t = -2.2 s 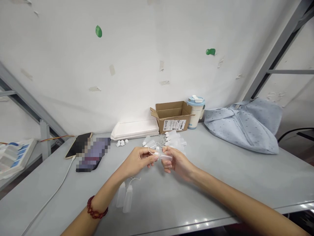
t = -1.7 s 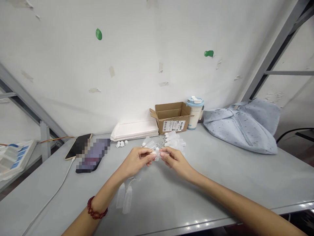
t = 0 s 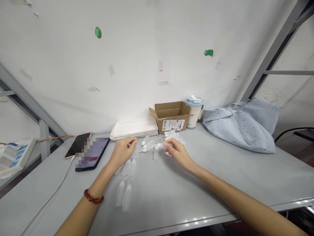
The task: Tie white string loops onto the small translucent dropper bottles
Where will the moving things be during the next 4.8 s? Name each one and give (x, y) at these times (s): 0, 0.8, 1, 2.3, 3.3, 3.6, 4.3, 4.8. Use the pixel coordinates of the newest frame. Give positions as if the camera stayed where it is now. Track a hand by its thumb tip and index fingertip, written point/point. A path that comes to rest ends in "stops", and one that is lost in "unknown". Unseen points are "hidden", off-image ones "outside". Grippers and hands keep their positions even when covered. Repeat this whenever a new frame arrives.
translucent dropper bottle: (127, 198) (127, 198) (127, 198) (146, 173) (154, 158) (160, 158) (163, 157) (161, 159)
small white bottle cap: hidden (129, 141) (130, 142) (137, 142) (151, 155) (153, 154) (155, 153) (155, 152)
left hand: (136, 141)/(139, 142) (126, 142)/(130, 139) (127, 143)/(133, 141) (139, 142)/(139, 141) (152, 156)/(152, 154) (153, 156)/(154, 153) (157, 155)/(158, 156) (157, 154)/(154, 160)
right hand: (165, 143)/(165, 147) (163, 153)/(162, 149) (158, 160)/(155, 157) (145, 189)/(145, 181) (159, 163)/(156, 163) (160, 156)/(162, 155) (162, 153)/(163, 154) (158, 153)/(161, 157)

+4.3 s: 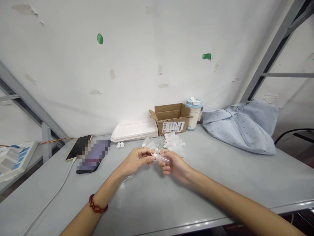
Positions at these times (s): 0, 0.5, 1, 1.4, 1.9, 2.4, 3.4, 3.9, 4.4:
translucent dropper bottle: (162, 159) (160, 161) (156, 157) (155, 156) (157, 157) (156, 156) (160, 157) (164, 156) (163, 156)
left hand: (157, 157)/(158, 158) (156, 156)/(154, 162) (155, 154)/(154, 158) (154, 150)/(153, 161) (156, 154)/(152, 162) (156, 151)/(152, 163) (158, 156)/(157, 162) (121, 145)/(124, 143) (123, 147)/(127, 145)
right hand: (162, 155)/(163, 156) (158, 155)/(160, 159) (158, 154)/(158, 157) (158, 152)/(158, 156) (159, 150)/(160, 158) (159, 153)/(156, 155) (160, 151)/(164, 162) (166, 151)/(162, 145) (161, 157)/(158, 150)

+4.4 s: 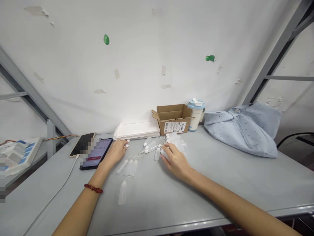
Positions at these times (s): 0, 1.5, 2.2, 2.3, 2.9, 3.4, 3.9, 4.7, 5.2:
translucent dropper bottle: (123, 193) (140, 187) (148, 168) (150, 165) (155, 156) stops
small white bottle cap: (127, 145) hidden hidden hidden (153, 150) (155, 151) (155, 152) (152, 150) (151, 149)
left hand: (125, 146)/(129, 144) (138, 148)/(142, 147) (142, 145)/(141, 144) (144, 144)/(144, 141) (154, 149)/(155, 148) (155, 150)/(156, 150) (155, 151)/(156, 150) (152, 147)/(152, 146) (152, 148)/(153, 145)
right hand: (163, 157)/(160, 149) (139, 210)/(141, 207) (148, 186)/(150, 183) (151, 179)/(151, 179) (155, 169)/(154, 171) (154, 171)/(153, 171) (153, 173)/(152, 170) (159, 165)/(155, 169) (157, 159)/(158, 155)

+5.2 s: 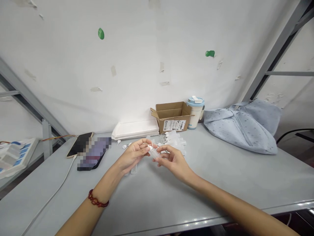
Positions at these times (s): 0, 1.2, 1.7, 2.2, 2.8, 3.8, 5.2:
translucent dropper bottle: (155, 155) (157, 153) (156, 154) (160, 155) (157, 153) (158, 153) (165, 155)
left hand: (151, 147)/(152, 144) (153, 151)/(153, 145) (154, 148)/(148, 160) (156, 153)/(157, 153) (153, 146)/(152, 158) (156, 149)/(151, 163) (131, 147)/(135, 146)
right hand: (156, 158)/(157, 154) (159, 152)/(158, 150) (159, 156)/(156, 152) (160, 150)/(160, 152) (159, 156)/(155, 149) (161, 152)/(157, 154) (168, 145)/(163, 138)

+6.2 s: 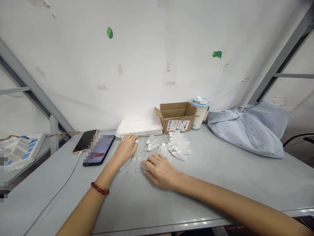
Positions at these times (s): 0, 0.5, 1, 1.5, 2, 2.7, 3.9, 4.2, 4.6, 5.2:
translucent dropper bottle: (138, 165) (142, 161) (151, 161) (152, 155) (153, 156) (156, 153) stops
small white bottle cap: (137, 141) (136, 141) (142, 141) (149, 149) (152, 152) stops
left hand: (136, 142)/(138, 140) (136, 142)/(139, 140) (144, 143)/(142, 141) (149, 148)/(151, 152) (152, 151)/(154, 156) (154, 152)/(157, 152) (155, 152)/(156, 155) (155, 154)/(155, 157) (155, 150)/(154, 157) (156, 151)/(152, 160)
right hand: (145, 171)/(142, 165) (139, 172)/(141, 168) (152, 174)/(150, 173) (155, 166)/(152, 167) (160, 164)/(156, 166) (162, 157)/(159, 160) (164, 156)/(163, 157) (165, 155)/(164, 157) (165, 154)/(165, 155) (163, 153)/(163, 154)

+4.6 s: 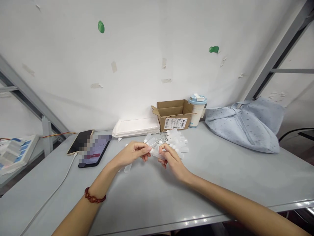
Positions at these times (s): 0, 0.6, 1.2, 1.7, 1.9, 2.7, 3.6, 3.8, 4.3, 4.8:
translucent dropper bottle: (156, 153) (156, 153) (154, 151) (153, 151) (154, 151) (157, 154) (161, 148) (161, 148) hidden hidden
translucent dropper bottle: (128, 168) (128, 168) (128, 168) (128, 168) (128, 168) (128, 168) (128, 168) (128, 168) (128, 168) (132, 163)
left hand: (152, 149)/(151, 157) (153, 150)/(149, 160) (152, 150)/(152, 153) (153, 147)/(147, 160) (154, 146)/(146, 159) (154, 150)/(152, 155) (124, 142)/(128, 140) (127, 143)/(132, 141) (128, 147)/(132, 145) (132, 143)/(134, 142)
right hand: (163, 153)/(162, 154) (160, 152)/(161, 152) (157, 149)/(160, 161) (156, 153)/(154, 156) (157, 151)/(159, 160) (157, 147)/(160, 161) (165, 145)/(164, 137) (165, 146)/(163, 138) (139, 177)/(136, 167) (133, 178)/(135, 174)

